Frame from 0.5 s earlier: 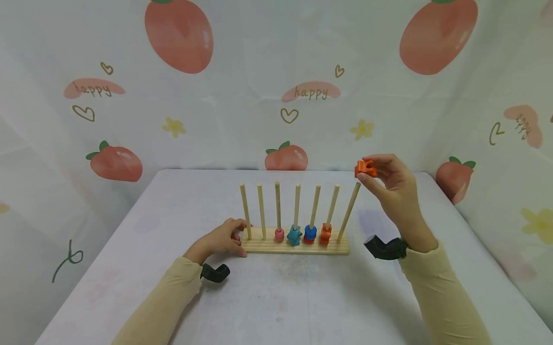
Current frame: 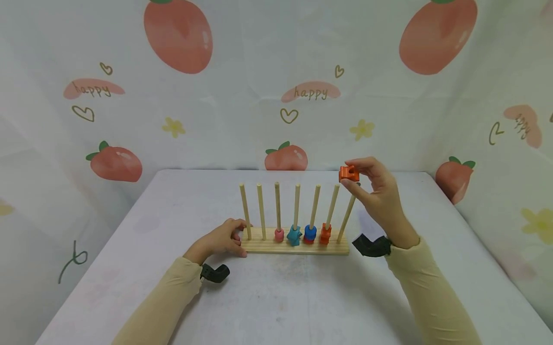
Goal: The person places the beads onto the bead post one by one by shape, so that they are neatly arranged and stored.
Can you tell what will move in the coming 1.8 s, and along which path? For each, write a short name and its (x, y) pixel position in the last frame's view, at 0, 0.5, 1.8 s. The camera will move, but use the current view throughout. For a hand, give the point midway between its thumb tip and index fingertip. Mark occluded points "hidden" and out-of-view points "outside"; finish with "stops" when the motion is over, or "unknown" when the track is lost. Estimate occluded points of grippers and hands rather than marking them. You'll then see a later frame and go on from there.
orange bead: (349, 174) (339, 178) (328, 224)
right hand: (345, 174) (335, 179) (334, 181)

